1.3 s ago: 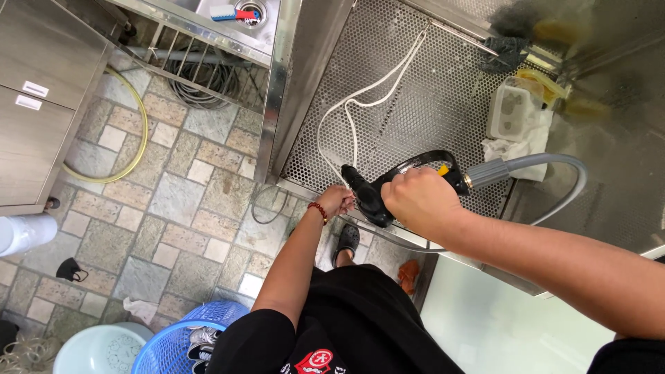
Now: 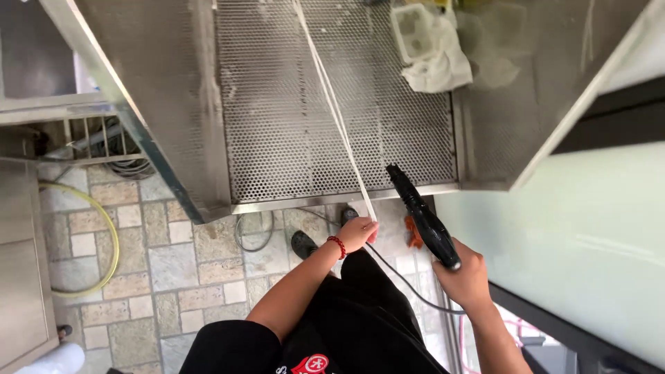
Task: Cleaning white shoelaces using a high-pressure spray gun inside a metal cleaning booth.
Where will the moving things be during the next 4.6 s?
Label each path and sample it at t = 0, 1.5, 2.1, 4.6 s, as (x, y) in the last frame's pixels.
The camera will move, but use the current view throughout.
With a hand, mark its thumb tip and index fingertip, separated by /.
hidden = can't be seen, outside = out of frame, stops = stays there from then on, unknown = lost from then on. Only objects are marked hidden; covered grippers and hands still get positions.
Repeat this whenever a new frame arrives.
white shoelaces: (337, 114) (344, 138) (335, 119) (275, 67)
black spray gun with yellow trigger: (430, 229) (442, 241) (402, 168) (412, 157)
left hand: (377, 222)/(373, 237) (371, 228)/(375, 239) (364, 228)/(367, 239) outside
right hand: (440, 261)/(443, 249) (448, 271)/(446, 265) (406, 197)/(410, 196) (416, 186)/(421, 163)

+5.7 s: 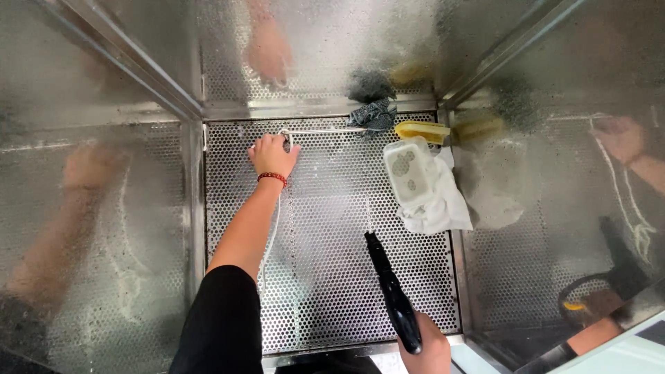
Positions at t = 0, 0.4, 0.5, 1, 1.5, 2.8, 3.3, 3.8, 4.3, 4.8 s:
white shoelaces: (273, 231) (270, 224) (268, 225) (260, 206) (249, 268) (296, 263) (309, 247) (308, 244) (299, 269) (307, 279)
black spray gun with yellow trigger: (399, 306) (404, 309) (404, 310) (404, 314) (407, 324) (353, 250) (346, 272) stops
left hand: (293, 147)/(284, 142) (281, 143)/(277, 145) (280, 145)/(274, 147) (263, 223)/(257, 229) (230, 326)/(239, 339) (310, 357)/(325, 358) (333, 350)/(344, 350) (306, 354)/(309, 343) outside/(315, 372) outside
right hand: (402, 332)/(411, 314) (410, 339)/(418, 323) (411, 339)/(418, 321) (413, 349)/(422, 335) (420, 370)/(425, 347) (344, 281)/(360, 259) (328, 319)/(327, 321) (375, 338)/(368, 348) outside outside

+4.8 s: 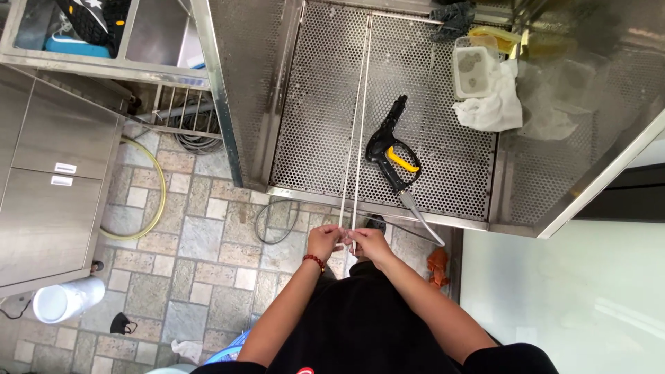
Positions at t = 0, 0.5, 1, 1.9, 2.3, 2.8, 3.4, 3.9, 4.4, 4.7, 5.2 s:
white shoelaces: (356, 130) (356, 127) (356, 126) (356, 135) (357, 138) (352, 144) (346, 138) (348, 129) stops
black spray gun with yellow trigger: (387, 145) (387, 145) (387, 145) (385, 146) (401, 169) (406, 262) (403, 231) (388, 183) (383, 179) (378, 148) (381, 115)
left hand: (341, 229)/(343, 230) (346, 234)/(346, 231) (348, 234)/(347, 231) (346, 248)/(347, 253) (343, 244)/(345, 252) (342, 237)/(342, 247) (338, 237)/(339, 244) (339, 236)/(339, 245) (338, 238)/(337, 247) (334, 242)/(334, 252) (331, 246)/(332, 257)
right hand: (350, 231)/(345, 235) (350, 227)/(348, 231) (345, 225)/(342, 231) (377, 182)/(396, 153) (418, 196)/(414, 171) (426, 285)/(410, 261) (415, 250)/(407, 237) (389, 198)/(391, 199) (381, 190)/(383, 190) (375, 162)/(378, 162) (384, 118)/(387, 115)

